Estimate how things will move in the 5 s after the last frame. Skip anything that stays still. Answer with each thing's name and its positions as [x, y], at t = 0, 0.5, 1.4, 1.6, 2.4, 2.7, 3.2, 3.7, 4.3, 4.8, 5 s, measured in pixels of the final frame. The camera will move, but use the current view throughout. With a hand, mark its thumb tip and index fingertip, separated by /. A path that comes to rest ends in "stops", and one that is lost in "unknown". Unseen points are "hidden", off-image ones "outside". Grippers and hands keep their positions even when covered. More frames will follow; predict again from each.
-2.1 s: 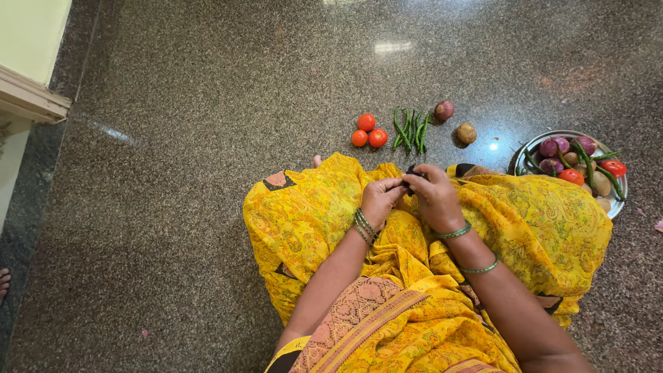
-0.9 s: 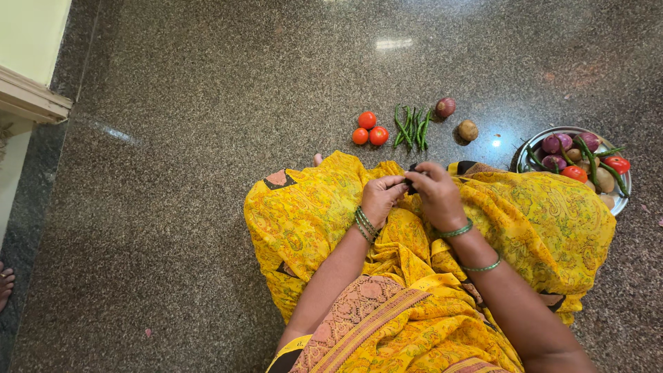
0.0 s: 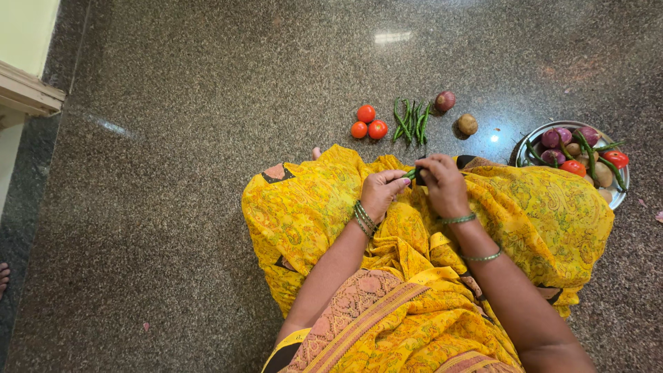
small black cloth: [421, 173] [421, 177] [420, 184] [429, 192] [435, 180] [422, 179] [452, 167] [435, 178] [433, 176] [431, 178] [425, 181]
small bunch of green chilies: [410, 174] [411, 176] [416, 190] [417, 193] [421, 180] [420, 175] [418, 167] [420, 181] [418, 180] stops
left hand: [407, 181]/[410, 175] [408, 181]/[411, 176] [412, 189]/[414, 183] [415, 198]/[418, 193] [413, 188]/[415, 182] [412, 187]/[414, 180] [406, 180]/[408, 176] [412, 189]/[414, 183] stops
right hand: [422, 172]/[418, 163] [422, 173]/[419, 164] [422, 184]/[419, 176] [431, 187]/[428, 179] [436, 173]/[434, 166] [424, 178]/[422, 169] [452, 165]/[459, 153] [436, 172]/[434, 162] [436, 170]/[433, 162] [434, 172]/[431, 163] [428, 176]/[424, 167]

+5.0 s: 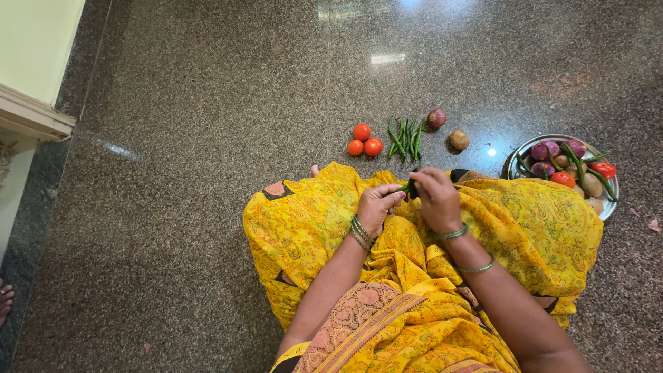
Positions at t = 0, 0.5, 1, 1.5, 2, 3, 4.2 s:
small black cloth: [413, 188] [423, 185] [423, 184] [407, 188] [431, 184] [424, 172] hidden
small bunch of green chilies: [404, 189] [410, 187] [408, 187] [405, 178] [402, 170] [420, 137] [400, 136]
left hand: [403, 194]/[404, 188] [401, 195]/[403, 188] [401, 194]/[403, 187] [401, 194]/[403, 186] [389, 186]/[391, 183] [402, 203]/[400, 195] [405, 205]/[404, 199]
right hand: [416, 183]/[412, 174] [426, 178]/[422, 169] [426, 178]/[422, 169] [412, 189]/[405, 180] [433, 177]/[431, 172] [414, 150]/[425, 151] [408, 167]/[390, 153]

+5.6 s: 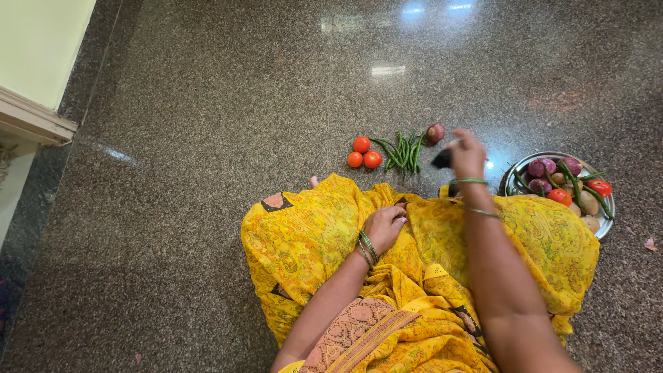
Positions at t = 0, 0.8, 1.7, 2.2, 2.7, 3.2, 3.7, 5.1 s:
small black cloth: [443, 159] hidden hidden hidden [598, 208] [420, 213] hidden [385, 200]
red tomato: [559, 197] [559, 197] [559, 197] [555, 197] [620, 184] [394, 205] hidden [377, 208]
left hand: [405, 219]/[404, 214] [410, 228]/[407, 215] [408, 228]/[406, 228] [409, 227]/[406, 227] [406, 228]/[406, 227] [379, 192]/[394, 195] [370, 189]/[387, 191] [368, 185]/[386, 193]
right hand: [453, 143]/[454, 133] [567, 214]/[574, 203] [559, 202]/[566, 186] [553, 193]/[553, 183] [606, 182]/[628, 170] [407, 211]/[402, 185] [385, 213]/[377, 194] [391, 212]/[389, 205]

